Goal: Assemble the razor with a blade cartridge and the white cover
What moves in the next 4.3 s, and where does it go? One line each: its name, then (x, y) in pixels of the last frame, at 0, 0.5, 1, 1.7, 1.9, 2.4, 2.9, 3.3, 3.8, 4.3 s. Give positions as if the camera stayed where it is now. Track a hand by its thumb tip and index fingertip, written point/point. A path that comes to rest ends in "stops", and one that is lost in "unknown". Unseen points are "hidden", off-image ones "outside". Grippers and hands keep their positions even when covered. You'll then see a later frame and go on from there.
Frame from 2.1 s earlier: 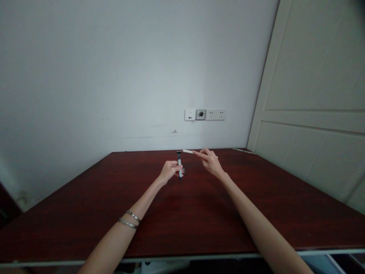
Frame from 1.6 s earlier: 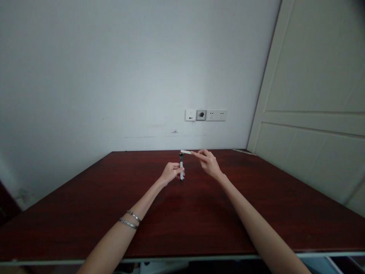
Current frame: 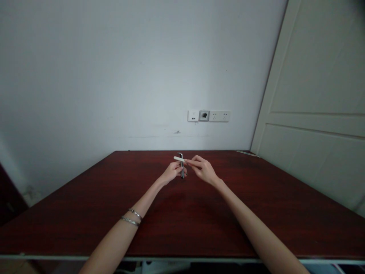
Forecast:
grey and black razor handle: (182, 167) (181, 165) (179, 163) (176, 161) (176, 161) (178, 161) (179, 162) (180, 162) (181, 163) (184, 163)
white toothbrush: (189, 162) (193, 157) (193, 159) (194, 160) (195, 157) (196, 158) (199, 160) (191, 178) (190, 173) (191, 173)
left hand: (185, 167)/(186, 166) (185, 168)/(185, 166) (182, 167)/(182, 167) (178, 166)/(177, 165) (179, 166)/(178, 164) (180, 166)/(179, 166) (180, 166)/(182, 165) (182, 165)/(184, 164) stops
right hand: (191, 164)/(185, 159) (195, 162)/(189, 155) (195, 162)/(188, 157) (196, 163)/(189, 157) (197, 161)/(191, 155) (197, 161)/(191, 155) (195, 157)/(192, 156) (189, 168)/(188, 176) (189, 165)/(189, 173) (190, 165)/(189, 173)

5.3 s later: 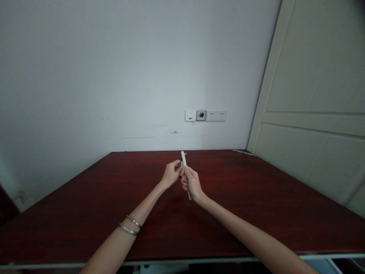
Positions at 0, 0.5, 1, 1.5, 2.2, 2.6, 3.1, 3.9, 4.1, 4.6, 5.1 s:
white toothbrush: (186, 175) (186, 176) (195, 166) (196, 160) (193, 164) stops
right hand: (185, 167)/(184, 176) (186, 167)/(185, 175) (193, 160)/(190, 167) (194, 160)/(187, 154) (193, 162)/(186, 159) (195, 162)/(188, 158) (194, 163)/(188, 159) stops

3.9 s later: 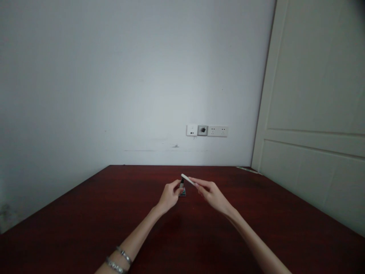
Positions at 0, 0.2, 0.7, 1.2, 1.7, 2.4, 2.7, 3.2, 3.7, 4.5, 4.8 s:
white toothbrush: (196, 185) (198, 183) (197, 183) (196, 184) (199, 175) (202, 176) (202, 176) (205, 177) (201, 177) (201, 185) (197, 188)
left hand: (183, 188)/(185, 186) (182, 188)/(185, 187) (182, 187)/(184, 186) (183, 188)/(183, 188) (187, 188)/(185, 189) (187, 189)/(185, 191) (187, 189)/(186, 191) (185, 185)/(182, 186) (184, 186)/(182, 186) (180, 183)/(180, 182) (180, 183)/(179, 182)
right hand: (196, 184)/(189, 178) (198, 182)/(190, 176) (196, 183)/(190, 176) (196, 185)/(189, 177) (197, 176)/(191, 169) (197, 175)/(192, 170) (197, 175)/(192, 170) (199, 175)/(194, 170) (199, 175)/(193, 170) (197, 182)/(194, 176) (193, 189)/(188, 183)

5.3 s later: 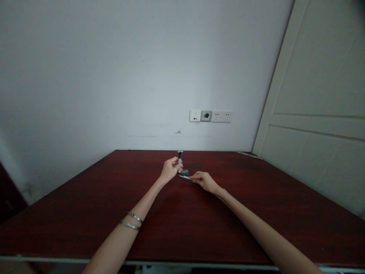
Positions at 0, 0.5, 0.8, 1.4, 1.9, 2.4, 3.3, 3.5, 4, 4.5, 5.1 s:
razor blade cartridge with green strip: (184, 171) (184, 171) (184, 171) (184, 171) (185, 171) (185, 170) (187, 169) (187, 169) (188, 166) (191, 157) (188, 152)
left hand: (182, 165)/(182, 163) (184, 166)/(183, 164) (184, 165)/(183, 164) (183, 166)/(183, 165) (183, 167)/(183, 166) (183, 167)/(183, 165) (185, 169)/(185, 166) (185, 168)/(185, 165) (184, 165)/(184, 163) (182, 162)/(178, 160) (189, 170)/(185, 168)
right hand: (194, 180)/(188, 177) (194, 182)/(185, 182) (195, 182)/(186, 182) (186, 171)/(184, 173) (184, 172)/(184, 173) (187, 169)/(185, 170) (190, 169)/(187, 170) (190, 168)/(187, 167) (192, 170)/(187, 168) (195, 156)/(192, 156) (192, 152)/(189, 153)

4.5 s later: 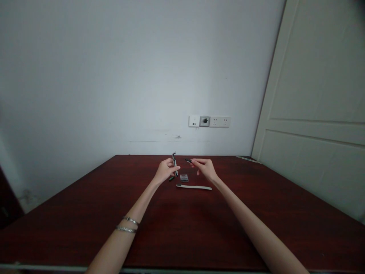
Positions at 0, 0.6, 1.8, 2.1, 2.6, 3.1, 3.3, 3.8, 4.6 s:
grey and black razor handle: (175, 164) (183, 168) (183, 168) (183, 168) (183, 169) (183, 168) (183, 168) (181, 168) (180, 170)
razor blade cartridge with green strip: (188, 161) (186, 157) (185, 159) (185, 160) (184, 160) (185, 160) (184, 160) (184, 160) (177, 155)
left hand: (181, 167)/(177, 165) (187, 175)/(183, 173) (188, 175)/(185, 175) (188, 174)/(186, 175) (187, 173)/(186, 174) (187, 173)/(185, 174) (187, 173)/(185, 174) (186, 171)/(185, 173) (183, 165)/(185, 164)
right hand: (193, 161)/(190, 161) (190, 157)/(188, 158) (189, 159)/(186, 161) (188, 160)/(186, 162) (188, 161)/(186, 164) (189, 162)/(185, 163) (189, 161)/(186, 162) (194, 157)/(191, 157) (181, 177)/(183, 179)

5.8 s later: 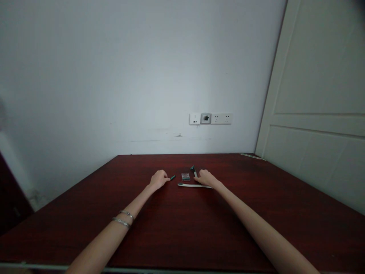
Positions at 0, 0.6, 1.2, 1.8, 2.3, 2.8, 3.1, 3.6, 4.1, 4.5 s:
grey and black razor handle: (195, 174) (195, 175) (198, 181) stops
dark razor blade cartridge: (173, 178) (173, 177) (175, 176) (182, 172) (184, 172) (185, 175) stops
left hand: (170, 179)/(168, 181) (172, 178)/(171, 180) (172, 177)/(173, 178) (180, 174)/(181, 174) (181, 174)/(183, 173) (175, 175)/(181, 168) stops
right hand: (195, 179)/(199, 180) (194, 174)/(197, 176) (190, 173)/(191, 176) (186, 171)/(183, 172) (186, 170)/(184, 172) (186, 174)/(185, 175) (186, 175)/(186, 176) (187, 175)/(186, 176) stops

